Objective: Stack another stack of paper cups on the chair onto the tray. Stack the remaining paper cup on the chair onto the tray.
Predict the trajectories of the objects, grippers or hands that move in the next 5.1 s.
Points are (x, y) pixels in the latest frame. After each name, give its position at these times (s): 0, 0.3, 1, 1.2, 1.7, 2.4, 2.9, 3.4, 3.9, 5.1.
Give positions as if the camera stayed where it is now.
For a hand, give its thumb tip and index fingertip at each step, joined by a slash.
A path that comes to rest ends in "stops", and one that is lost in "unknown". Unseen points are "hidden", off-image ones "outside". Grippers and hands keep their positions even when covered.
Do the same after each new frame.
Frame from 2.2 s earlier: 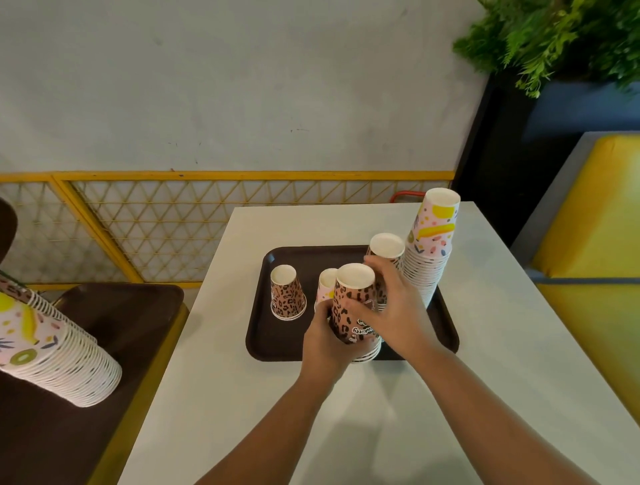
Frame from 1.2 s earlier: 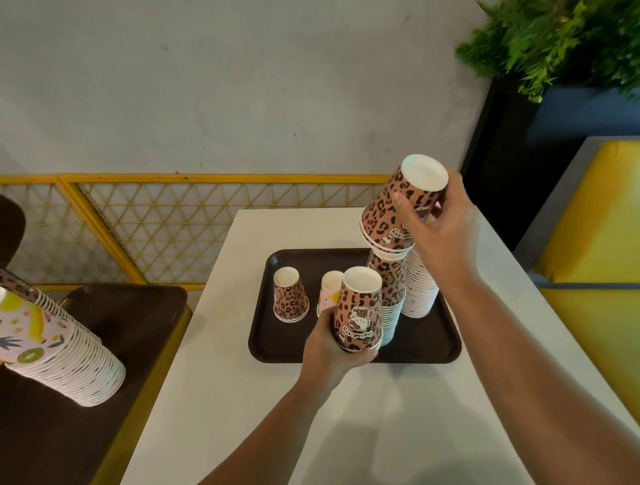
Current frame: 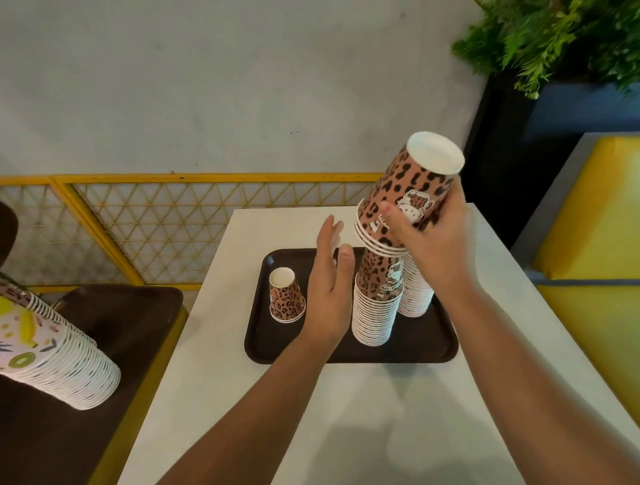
short stack of leopard-print paper cups: (408, 195) (393, 221) (384, 252) stops
stack of pink fruit-print paper cups: (50, 358) (50, 358) (50, 358) (50, 358) (50, 358) (26, 353) (34, 343) (75, 341) (158, 308) (294, 313)
left hand: (349, 235)/(333, 214) (347, 240)/(343, 229) (356, 263)/(368, 260) (323, 268)/(328, 263) (180, 310)/(165, 293) (43, 346)/outside (79, 360)/(22, 329) (110, 382)/(68, 351) (188, 369)/(161, 325) (304, 383)/(291, 327)
right hand: (379, 205)/(416, 170) (369, 226)/(403, 197) (362, 266)/(392, 231) (365, 253)/(408, 216) (218, 306)/(219, 268) outside/(7, 294) outside/(10, 293) outside/(24, 301) (82, 309)/(102, 259) (266, 270)/(290, 237)

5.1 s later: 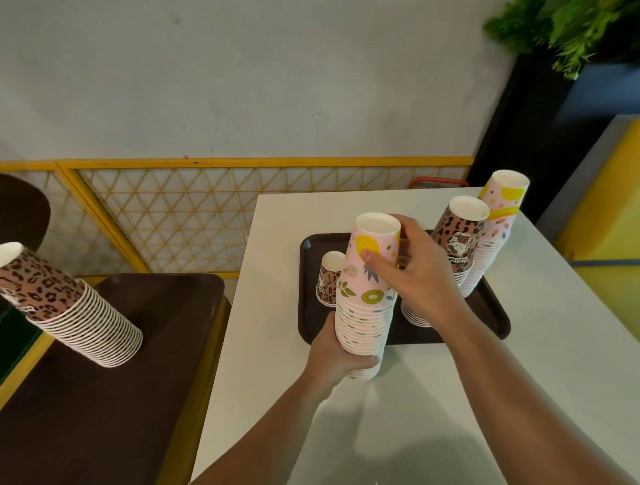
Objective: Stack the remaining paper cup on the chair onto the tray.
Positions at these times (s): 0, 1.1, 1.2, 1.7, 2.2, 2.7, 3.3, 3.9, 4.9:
stack of pink fruit-print paper cups: (366, 295) (335, 294) (334, 294) (339, 295) (352, 300) (348, 305) (344, 300) (352, 300) (358, 303)
left hand: (385, 363)/(355, 309) (356, 349)/(330, 308) (356, 349)/(331, 307) (360, 349)/(333, 308) (372, 358)/(344, 312) (368, 357)/(342, 314) (368, 353)/(340, 310) (375, 358)/(347, 310) (376, 360)/(348, 309)
right hand: (361, 250)/(378, 216) (377, 232)/(402, 204) (375, 244)/(398, 217) (368, 261)/(394, 234) (343, 258)/(358, 229) (419, 168)/(435, 158) (377, 257)/(400, 232) (342, 254)/(357, 224) (358, 237)/(374, 209)

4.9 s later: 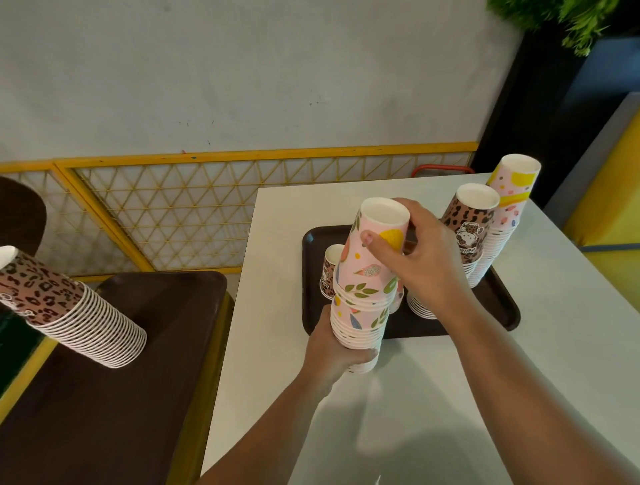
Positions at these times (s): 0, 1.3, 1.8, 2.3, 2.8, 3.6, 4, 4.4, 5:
stack of pink fruit-print paper cups: (364, 298) (349, 296) (351, 294) (361, 298) (353, 301) (361, 296) (369, 295) (367, 308) (357, 301)
left hand: (384, 356)/(353, 304) (373, 346)/(342, 302) (375, 344)/(346, 300) (383, 351)/(353, 303) (377, 349)/(347, 305) (385, 345)/(354, 297) (391, 346)/(358, 291) (387, 347)/(358, 302) (379, 342)/(352, 301)
right hand: (363, 230)/(379, 201) (420, 170)/(453, 152) (378, 248)/(399, 226) (353, 256)/(365, 227) (427, 164)/(445, 146) (359, 248)/(370, 215) (359, 256)/(371, 224) (376, 224)/(393, 193) (386, 219)/(408, 193)

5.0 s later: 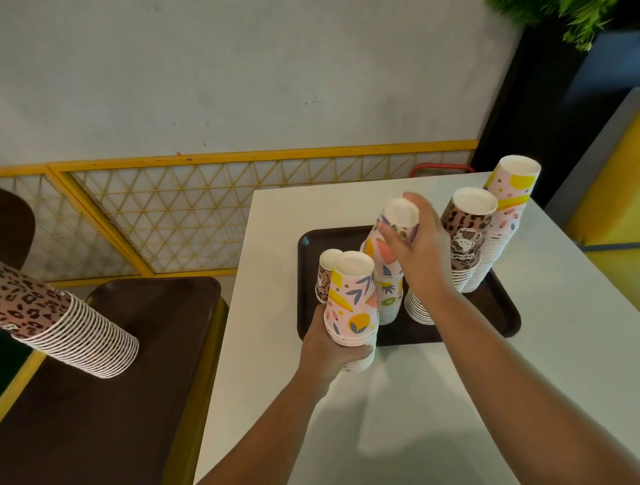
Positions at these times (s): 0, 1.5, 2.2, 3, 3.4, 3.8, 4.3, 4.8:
stack of pink fruit-print paper cups: (351, 309) (351, 308) (355, 308) (356, 316) (355, 312) (358, 309) (367, 322) (358, 311)
left hand: (374, 352)/(346, 309) (371, 348)/(345, 307) (379, 342)/(344, 297) (377, 347)/(347, 308) (376, 347)/(349, 308) (381, 342)/(355, 301) (386, 354)/(360, 301) (379, 349)/(353, 306)
right hand: (379, 225)/(403, 198) (389, 212)/(416, 189) (338, 298)/(354, 263) (401, 192)/(434, 166) (382, 230)/(414, 202) (341, 296)/(365, 257) (361, 268)/(385, 235) (390, 194)/(423, 169)

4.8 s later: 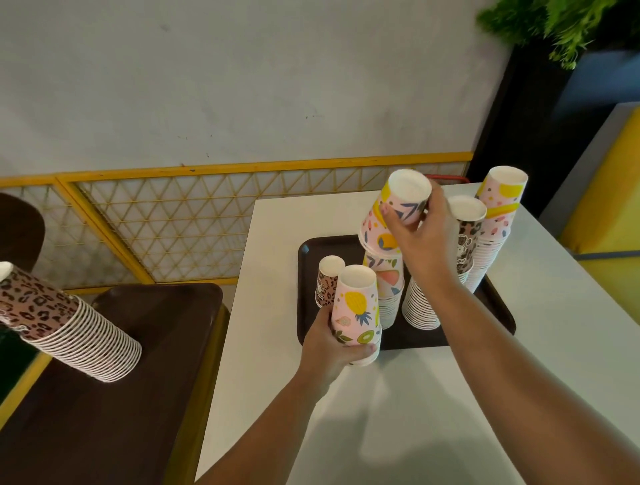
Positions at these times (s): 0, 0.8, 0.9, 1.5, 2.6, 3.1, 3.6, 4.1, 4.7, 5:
stack of pink fruit-print paper cups: (356, 314) (360, 305) (360, 303) (358, 307) (366, 295) (361, 302) (353, 277) (404, 180) (383, 266) (383, 266)
left hand: (376, 351)/(351, 310) (387, 345)/(352, 295) (393, 344)/(351, 291) (379, 347)/(346, 304) (402, 338)/(359, 280) (384, 345)/(353, 297) (382, 318)/(348, 274) (382, 240)/(348, 199) (384, 221)/(381, 225) (373, 225)/(379, 237)
right hand: (384, 201)/(415, 178) (343, 294)/(365, 260) (344, 292)/(366, 257) (383, 186)/(418, 156) (343, 285)/(368, 246) (388, 178)/(425, 151) (359, 249)/(388, 195) (390, 184)/(445, 123) (370, 233)/(392, 187) (370, 234)/(402, 181)

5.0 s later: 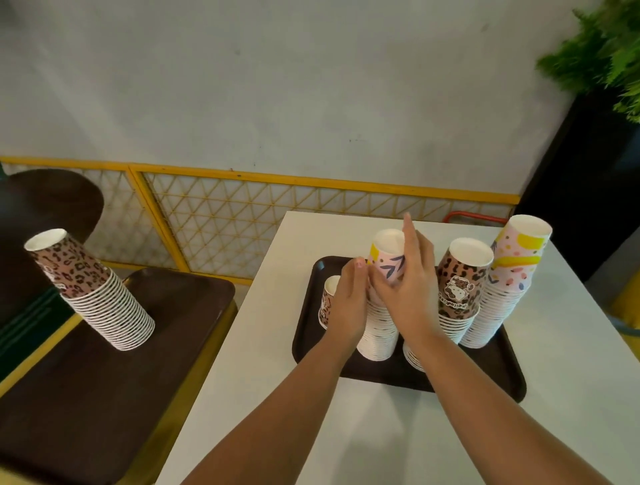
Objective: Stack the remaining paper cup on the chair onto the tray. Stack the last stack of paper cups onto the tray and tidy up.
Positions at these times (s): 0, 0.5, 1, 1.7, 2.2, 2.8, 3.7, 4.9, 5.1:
tall stack of leopard-print paper cups: (96, 293) (96, 293) (88, 290) (129, 283) (167, 275) (273, 301) (287, 305) (291, 299) (295, 300)
left hand: (370, 252)/(381, 265) (187, 261)/(172, 251) (108, 278)/(40, 259) (149, 330)/(118, 302) (181, 334)/(161, 293) (275, 371)/(266, 319) (283, 362)/(275, 314) (292, 361)/(277, 313) (292, 365)/(279, 317)
right hand: (369, 261)/(409, 214) (206, 259)/(211, 232) (62, 268)/(70, 235) (74, 266)/(116, 235) (113, 259)/(144, 218) (230, 267)/(273, 230) (321, 192)/(360, 185) (259, 270)/(284, 241) (267, 258)/(299, 234)

